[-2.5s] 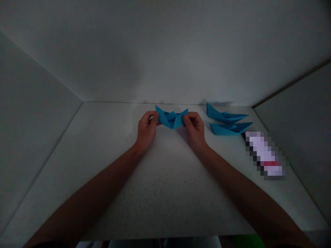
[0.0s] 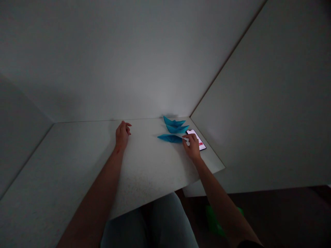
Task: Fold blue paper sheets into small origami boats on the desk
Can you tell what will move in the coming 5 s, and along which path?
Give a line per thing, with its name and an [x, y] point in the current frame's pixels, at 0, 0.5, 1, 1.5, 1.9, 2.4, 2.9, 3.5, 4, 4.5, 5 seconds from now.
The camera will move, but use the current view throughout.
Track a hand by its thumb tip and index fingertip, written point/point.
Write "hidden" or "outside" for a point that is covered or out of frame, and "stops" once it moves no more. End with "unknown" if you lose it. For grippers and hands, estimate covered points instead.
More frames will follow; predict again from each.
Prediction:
blue paper sheet (origami boat): [171, 138] [176, 138] [176, 138] [173, 134] [174, 129] [138, 130] [145, 139] [140, 143] [141, 142] [142, 138] [143, 136]
left hand: [124, 119]/[131, 126] [124, 119]/[131, 126] [124, 119]/[131, 126] [125, 118]/[130, 126] [126, 119]/[131, 126] [133, 122]/[134, 121] [142, 129]/[142, 128] [143, 130]/[140, 128] [144, 130]/[141, 128] [141, 127]/[139, 127] [139, 125]/[139, 124]
right hand: [183, 139]/[182, 137] [180, 140]/[183, 133] [176, 142]/[176, 137] [176, 136]/[176, 132] [178, 135]/[177, 128] [144, 136]/[141, 128] [144, 132]/[142, 131] [144, 133]/[144, 130] [145, 135]/[144, 128] [147, 135]/[145, 128] [148, 133]/[145, 128]

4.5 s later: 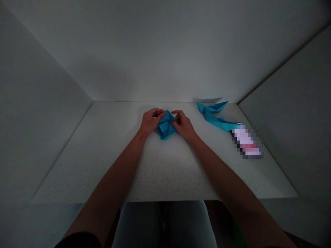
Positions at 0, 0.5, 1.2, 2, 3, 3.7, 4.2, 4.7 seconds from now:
blue paper sheet (origami boat): [167, 125] [167, 123] [170, 120] [169, 126] [167, 126] [165, 126] [164, 124] [168, 119]
left hand: [166, 112]/[165, 112] [165, 110]/[164, 108] [166, 113]/[167, 113] [170, 122]/[169, 112] [167, 121]/[165, 119] [164, 111]/[162, 116] [155, 104]/[154, 111] [164, 111]/[161, 112]
right hand: [173, 123]/[171, 113] [174, 121]/[171, 114] [177, 117]/[177, 109] [169, 120]/[173, 110] [171, 123]/[171, 111] [170, 125]/[170, 112] [173, 121]/[172, 112] [177, 116]/[174, 111]

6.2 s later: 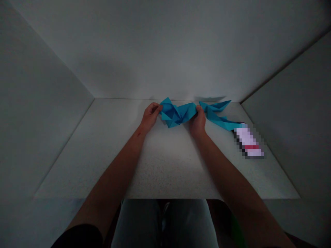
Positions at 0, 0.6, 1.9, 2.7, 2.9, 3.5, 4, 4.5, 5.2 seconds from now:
blue paper sheet (origami boat): [177, 113] [176, 114] [175, 110] [172, 108] [173, 103] [153, 118] [152, 148] [141, 155] [109, 155]
left hand: [163, 105]/[159, 109] [168, 113]/[167, 111] [168, 114]/[165, 109] [158, 102]/[158, 106] [154, 101]/[155, 105] [124, 118]/[123, 122] [145, 152]/[138, 137] [149, 145]/[137, 128] [118, 151]/[111, 137]

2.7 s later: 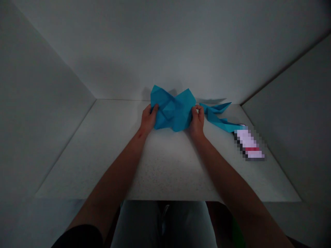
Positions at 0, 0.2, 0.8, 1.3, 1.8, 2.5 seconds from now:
blue paper sheet (origami boat): [173, 110] [174, 105] [154, 120] [153, 149] [142, 156] [110, 156]
left hand: [159, 103]/[159, 108] [155, 102]/[156, 107] [125, 119]/[124, 123] [146, 153]/[139, 138] [150, 146]/[138, 129] [119, 152]/[112, 138]
right hand: [194, 107]/[193, 110] [199, 106]/[197, 108] [184, 108]/[185, 111] [175, 117]/[174, 113] [164, 139]/[160, 135] [169, 130]/[168, 130]

